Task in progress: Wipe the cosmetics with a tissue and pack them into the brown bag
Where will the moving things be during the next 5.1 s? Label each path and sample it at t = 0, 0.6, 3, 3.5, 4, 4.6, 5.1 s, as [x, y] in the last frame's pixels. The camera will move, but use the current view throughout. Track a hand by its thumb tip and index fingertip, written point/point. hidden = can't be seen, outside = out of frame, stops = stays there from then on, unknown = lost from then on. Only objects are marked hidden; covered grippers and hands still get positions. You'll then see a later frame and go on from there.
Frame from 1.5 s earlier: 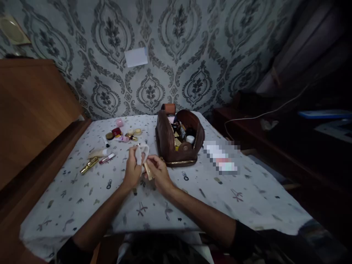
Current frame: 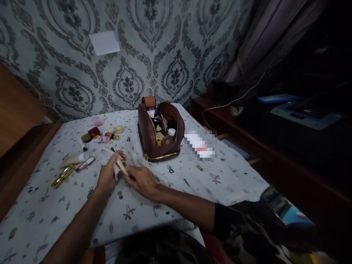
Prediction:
white tissue: [114, 161] [117, 167] hidden hidden [127, 169] [129, 167] [69, 139]
slim beige cosmetic tube: [120, 163] [115, 186] [154, 104] hidden hidden hidden hidden
left hand: [121, 152]/[122, 153] [128, 173]/[119, 182] unknown
right hand: [126, 177]/[126, 177] [126, 166]/[124, 161] [154, 105]/[157, 104] [150, 107]/[150, 108] [154, 98]/[155, 101] [141, 159]/[141, 165] [111, 168]/[112, 173]

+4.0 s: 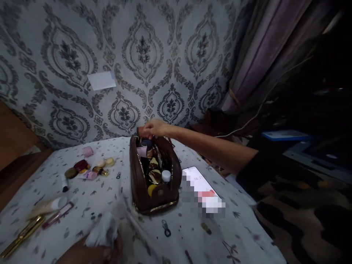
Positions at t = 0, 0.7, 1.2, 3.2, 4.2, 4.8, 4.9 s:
white tissue: [103, 230] [106, 229] [44, 178] [91, 226] [77, 241] [87, 231] [88, 239]
white tube with black cap: [64, 183] [64, 183] [64, 183] [109, 209] [106, 224] [116, 212] [116, 211]
left hand: [107, 246]/[112, 244] [108, 247]/[111, 243] [55, 182]/[49, 185] [91, 219]/[101, 211] [78, 224]/[93, 223] [89, 225]/[98, 206] [93, 229]/[104, 218]
right hand: [145, 132]/[146, 136] [115, 230]/[116, 239] [76, 236]/[80, 241] [85, 243]/[96, 238] [82, 256]/[91, 246] [92, 230]/[97, 224] [93, 229]/[97, 223]

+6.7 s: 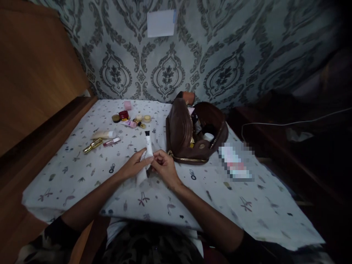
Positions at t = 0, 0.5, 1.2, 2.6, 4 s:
white tissue: [142, 172] [134, 160] [143, 157] [146, 157] [91, 138]
white tube with black cap: [149, 145] [142, 150] [219, 87] hidden hidden
left hand: [154, 158]/[154, 158] [141, 143]/[142, 146] [150, 147]/[147, 151] [155, 147]/[152, 152] [97, 137]/[99, 134]
right hand: [148, 159]/[152, 160] [149, 161]/[149, 163] [232, 77]/[225, 86] [189, 100]/[189, 106] [139, 157]/[140, 168]

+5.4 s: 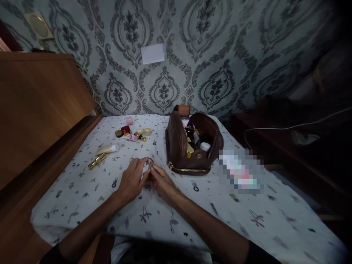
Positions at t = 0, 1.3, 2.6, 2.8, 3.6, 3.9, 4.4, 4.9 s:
white tissue: [146, 169] hidden [132, 154] [132, 153] [118, 138] [120, 139] [123, 136] hidden
red jar with gold lid: [125, 130] [125, 130] [125, 130] [125, 130] [125, 130] [127, 129] [126, 126] [155, 164]
right hand: [149, 166]/[143, 165] [144, 173]/[142, 167] [143, 172]/[141, 172] [144, 172]/[141, 172] [151, 174]/[149, 177] [154, 175]/[151, 179] [159, 171]/[153, 175] [155, 170]/[154, 158]

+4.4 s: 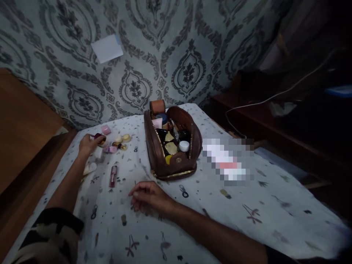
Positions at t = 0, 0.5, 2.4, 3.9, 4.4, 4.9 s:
white tissue: [97, 152] hidden hidden [122, 209] [126, 208] [122, 201]
red jar with gold lid: [100, 139] [132, 181] [133, 201] [134, 189] [181, 125] [134, 189]
right hand: [131, 194]/[130, 197] [127, 193]/[131, 173] [124, 215]/[124, 196] [130, 201]/[130, 179] [176, 131]/[183, 120] [121, 204]/[123, 181]

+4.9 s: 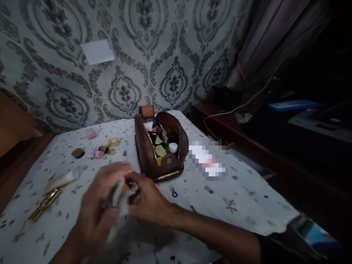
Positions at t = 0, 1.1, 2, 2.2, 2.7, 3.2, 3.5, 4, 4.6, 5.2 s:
white tissue: [119, 202] [121, 195] [121, 207] [121, 210] [120, 198] [112, 202] [110, 197] [104, 188] [119, 180] [121, 194]
red jar with gold lid: [129, 191] [130, 194] [121, 199] [126, 199] [126, 205] [119, 210] [118, 207] [115, 222] [129, 187] hidden
left hand: [120, 195]/[126, 171] [126, 185]/[125, 172] unknown
right hand: [115, 208]/[116, 183] [127, 193]/[127, 182] [124, 199]/[122, 189] [122, 203]/[125, 192] [124, 198]/[124, 189] [117, 215]/[119, 199] [119, 203]/[122, 188] [117, 208]/[113, 207] [132, 181]/[131, 179] [130, 184]/[130, 181]

